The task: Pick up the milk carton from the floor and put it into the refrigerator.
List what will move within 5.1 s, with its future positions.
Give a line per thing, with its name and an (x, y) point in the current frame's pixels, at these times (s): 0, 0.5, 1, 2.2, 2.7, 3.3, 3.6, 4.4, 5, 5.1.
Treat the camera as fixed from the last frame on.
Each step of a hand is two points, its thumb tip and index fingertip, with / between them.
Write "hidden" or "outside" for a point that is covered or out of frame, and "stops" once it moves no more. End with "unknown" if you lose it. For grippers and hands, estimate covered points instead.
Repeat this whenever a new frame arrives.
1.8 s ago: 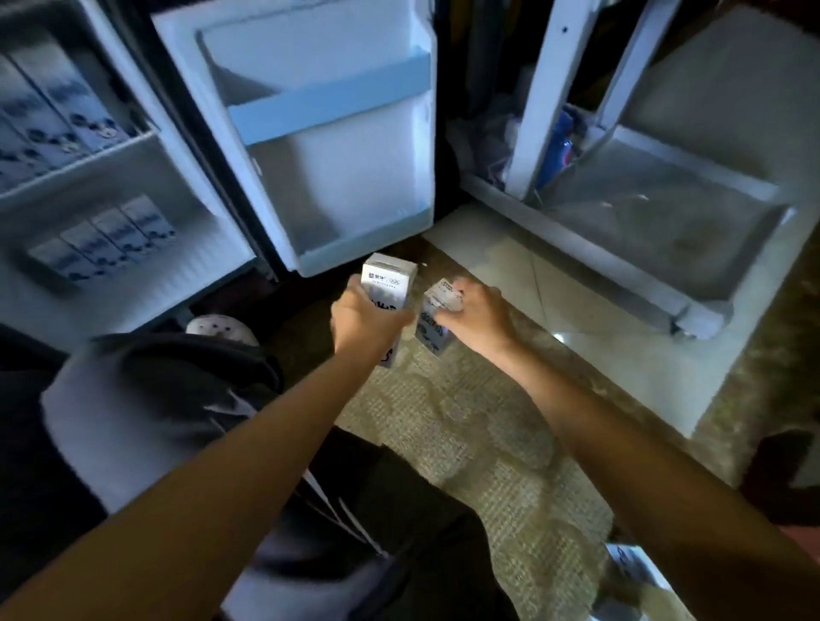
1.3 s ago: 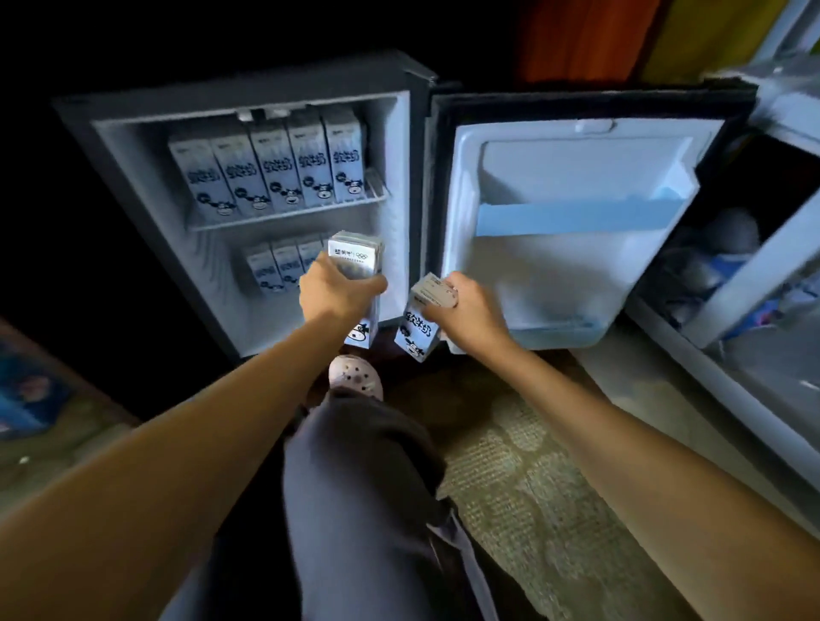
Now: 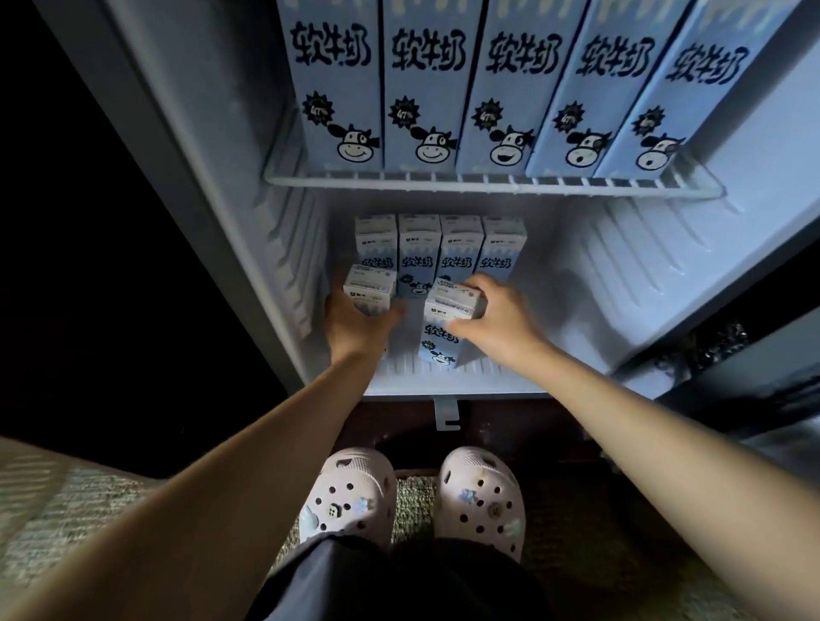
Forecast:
blue and white milk carton: (369, 305) (373, 302) (378, 282) (378, 281) (375, 270) stops
blue and white milk carton: (447, 324) (446, 318) (438, 299) (423, 280) stops
left hand: (405, 299)/(366, 285) (397, 336)/(372, 298) (406, 322)/(375, 284) (370, 318)/(376, 295) (388, 303)/(412, 298) unknown
right hand: (448, 327)/(454, 287) (441, 339)/(444, 305) (434, 319)/(438, 286) (424, 315)/(438, 291) (529, 336)/(506, 311) unknown

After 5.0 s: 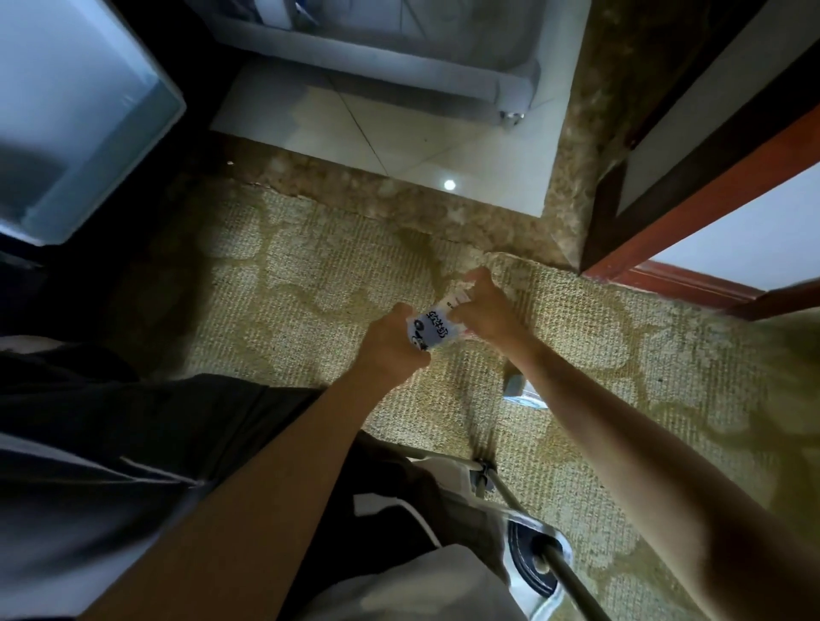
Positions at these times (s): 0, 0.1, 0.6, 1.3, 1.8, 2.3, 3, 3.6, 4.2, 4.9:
blue and white milk carton: (437, 323) (419, 315) (408, 344) (408, 346) (226, 270) outside outside outside outside outside
blue and white milk carton: (525, 392) (525, 392) (525, 392) (506, 385) (359, 278) outside outside outside outside outside
left hand: (423, 355)/(413, 315) (419, 359)/(407, 316) (426, 356)/(401, 327) (425, 359)/(405, 327) (295, 248)/(251, 233) outside outside outside outside outside
right hand: (451, 312)/(461, 281) (425, 307)/(435, 273) (464, 338)/(490, 317) (519, 377)/(518, 360) (368, 274)/(382, 258) outside outside outside outside outside

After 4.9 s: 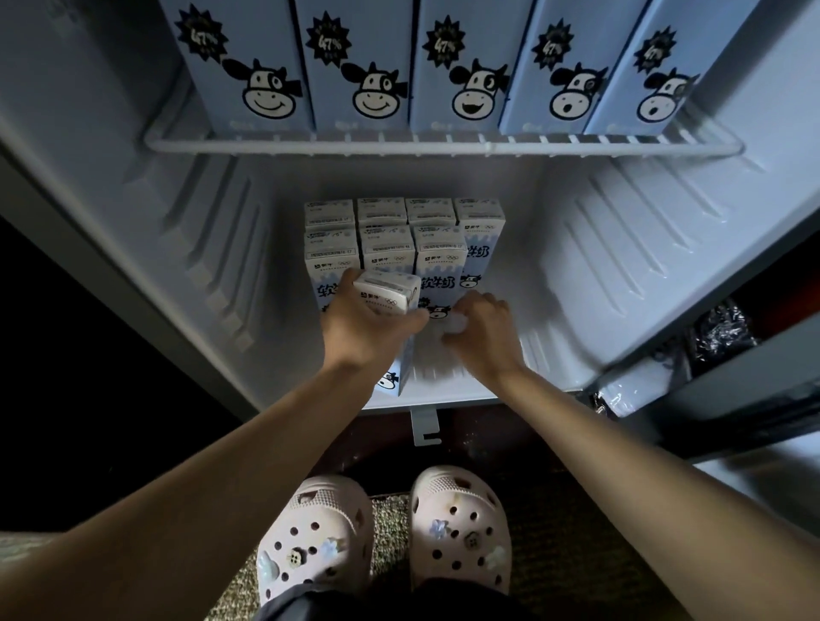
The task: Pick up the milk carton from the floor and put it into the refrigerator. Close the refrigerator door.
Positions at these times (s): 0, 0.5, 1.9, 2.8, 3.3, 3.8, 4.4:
blue and white milk carton: (389, 327) (502, 311) (514, 272) hidden hidden hidden hidden
mini refrigerator door: (762, 435) (762, 435) (762, 435) (762, 435) outside outside outside
left hand: (425, 311)/(383, 272) (512, 327)/(491, 294) (450, 290)/(450, 285) unknown
right hand: (447, 331)/(451, 309) (477, 348)/(476, 307) (522, 303)/(514, 279) unknown

